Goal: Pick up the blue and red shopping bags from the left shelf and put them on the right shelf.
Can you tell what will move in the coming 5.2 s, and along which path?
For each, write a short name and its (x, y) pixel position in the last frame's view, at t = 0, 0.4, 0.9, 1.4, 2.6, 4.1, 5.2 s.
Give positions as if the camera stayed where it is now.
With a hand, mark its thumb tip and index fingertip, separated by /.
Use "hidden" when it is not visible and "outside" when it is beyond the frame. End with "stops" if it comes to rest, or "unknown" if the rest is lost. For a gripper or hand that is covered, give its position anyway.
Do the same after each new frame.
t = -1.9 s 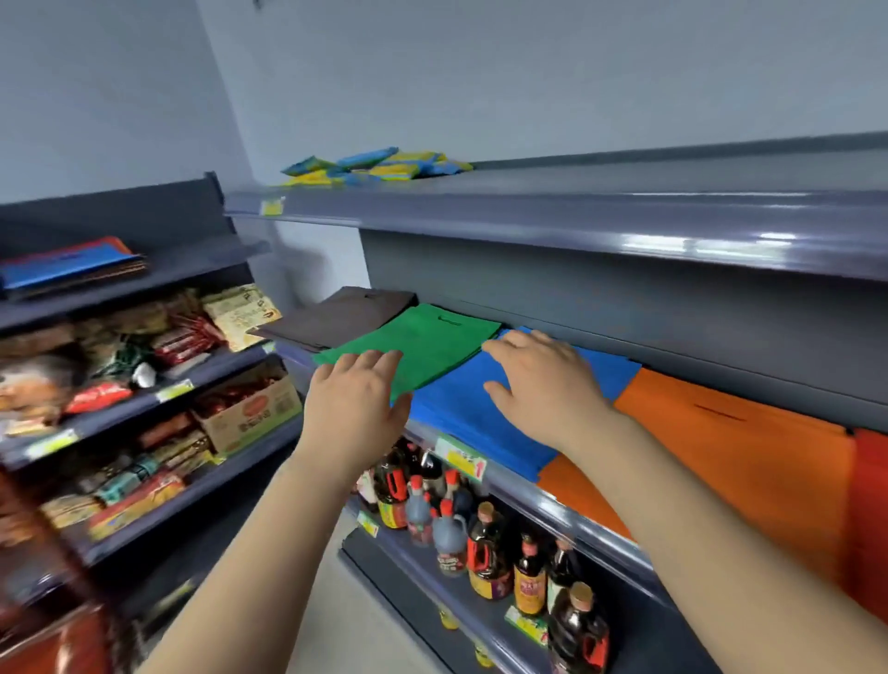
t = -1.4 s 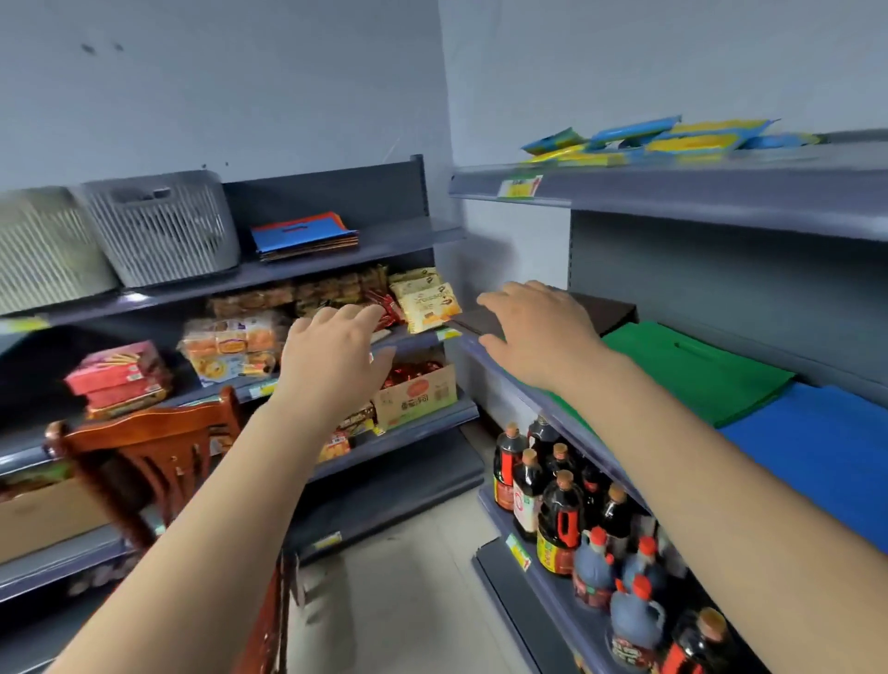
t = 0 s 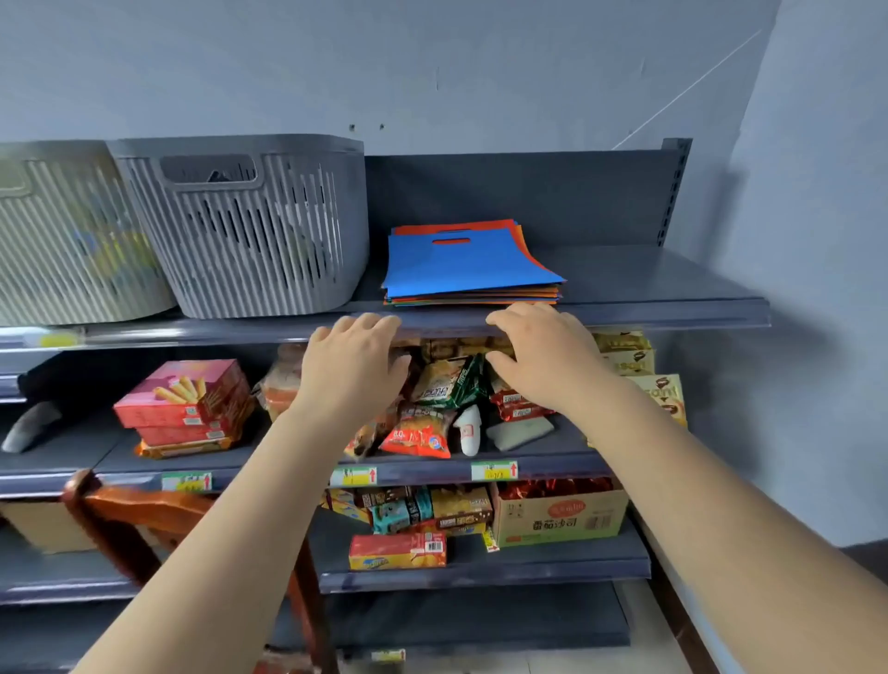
blue shopping bag: (462, 263) (462, 263) (475, 243) (483, 233) (456, 276) (626, 475) outside
red shopping bag: (455, 227) (455, 227) (455, 227) (461, 223) (426, 287) (495, 433) outside
left hand: (406, 347)/(395, 311) (397, 306)/(391, 282) (396, 280)/(388, 264) (428, 288)/(430, 274) (375, 300)/(345, 293) (519, 518)/(524, 478) outside
right hand: (485, 342)/(483, 308) (451, 293)/(456, 261) (483, 253)/(483, 270) (513, 237)/(527, 257) (535, 294)/(553, 293) (783, 640)/(772, 653) unknown

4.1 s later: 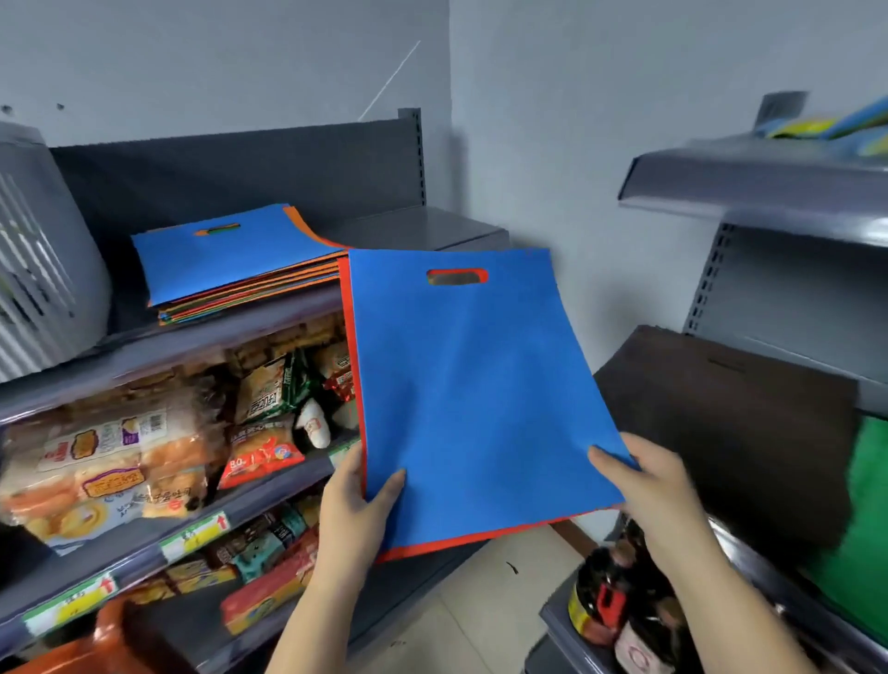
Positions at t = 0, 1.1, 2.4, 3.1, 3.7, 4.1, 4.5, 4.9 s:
blue shopping bag: (468, 396) outside outside outside stops
red shopping bag: (355, 403) (769, 496) outside hidden hidden hidden hidden hidden
left hand: (400, 471)/(393, 435) (701, 548)/(735, 533) outside outside unknown
right hand: (590, 452)/(587, 464) outside unknown

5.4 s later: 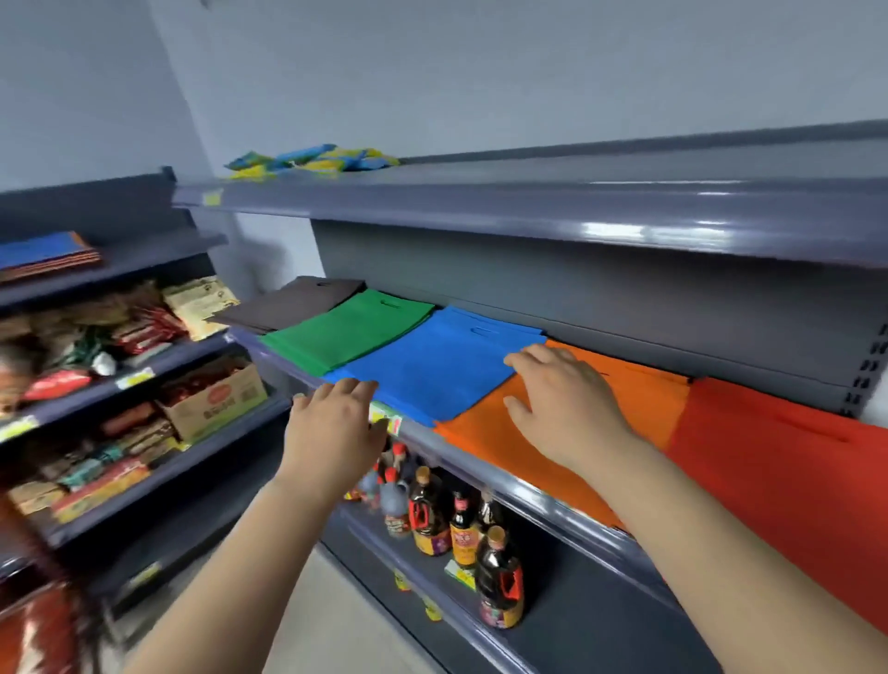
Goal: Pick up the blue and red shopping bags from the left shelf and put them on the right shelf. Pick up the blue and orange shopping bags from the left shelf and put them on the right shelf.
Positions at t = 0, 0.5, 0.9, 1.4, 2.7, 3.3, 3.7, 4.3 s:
blue shopping bag: (35, 250) (35, 250) (35, 250) (35, 250) (35, 250) (21, 253) (38, 255) (57, 261)
orange shopping bag: hidden hidden hidden hidden (31, 230) (31, 230) outside outside
left hand: (385, 408)/(377, 365) (24, 380)/(21, 344) outside outside outside outside outside outside
right hand: (504, 383)/(502, 351) (134, 347)/(137, 309) (2, 317)/(2, 298) outside (9, 262)/(12, 257) (54, 233)/(64, 242) (61, 229)/(69, 241) (89, 244)/(100, 246)

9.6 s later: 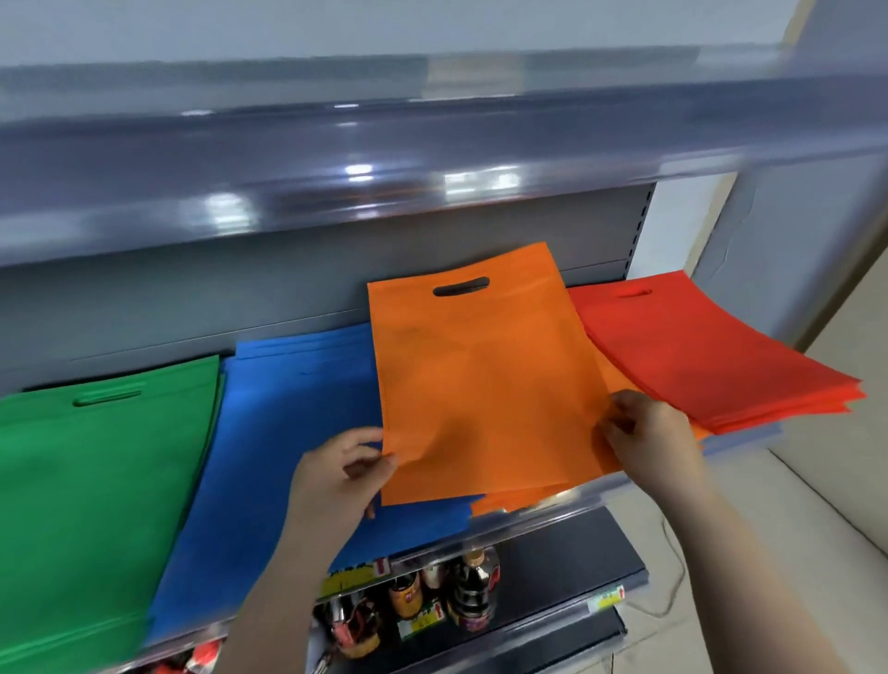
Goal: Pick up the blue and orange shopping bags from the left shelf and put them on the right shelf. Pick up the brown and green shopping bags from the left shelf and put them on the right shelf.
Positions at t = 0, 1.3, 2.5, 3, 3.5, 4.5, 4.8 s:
orange shopping bag: (486, 382) (569, 375) hidden hidden hidden hidden hidden
left hand: (393, 459)/(392, 434) (132, 531)/(85, 487) unknown
right hand: (612, 424)/(606, 415) (281, 381)/(259, 346) unknown

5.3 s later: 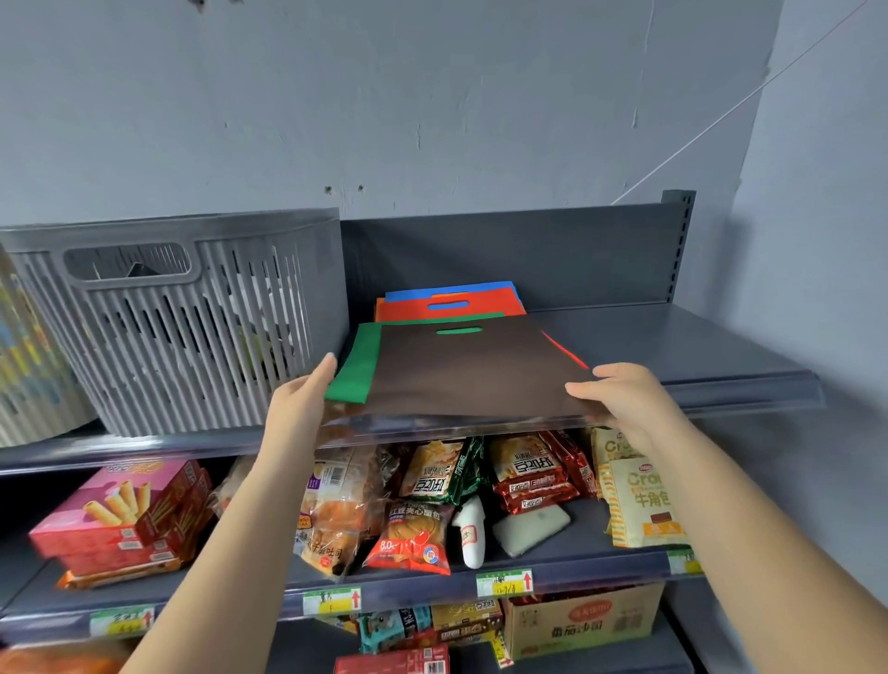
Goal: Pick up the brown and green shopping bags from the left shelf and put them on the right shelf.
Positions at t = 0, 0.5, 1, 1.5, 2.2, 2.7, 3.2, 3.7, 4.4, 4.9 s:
brown shopping bag: (475, 371) (469, 405) (460, 445) (461, 515) outside hidden hidden hidden hidden hidden
green shopping bag: (357, 367) (349, 375) (337, 420) (363, 450) (589, 637) outside (792, 588) (887, 642) hidden hidden
left hand: (340, 358)/(341, 376) (345, 440)/(341, 393) (330, 507)/(331, 465) (337, 533)/(336, 481) outside outside (602, 556)/(634, 542) (678, 561)/(715, 560) outside unknown
right hand: (564, 392)/(589, 372) (565, 428)/(564, 422) (563, 493)/(556, 476) (587, 617)/(577, 578) outside unknown

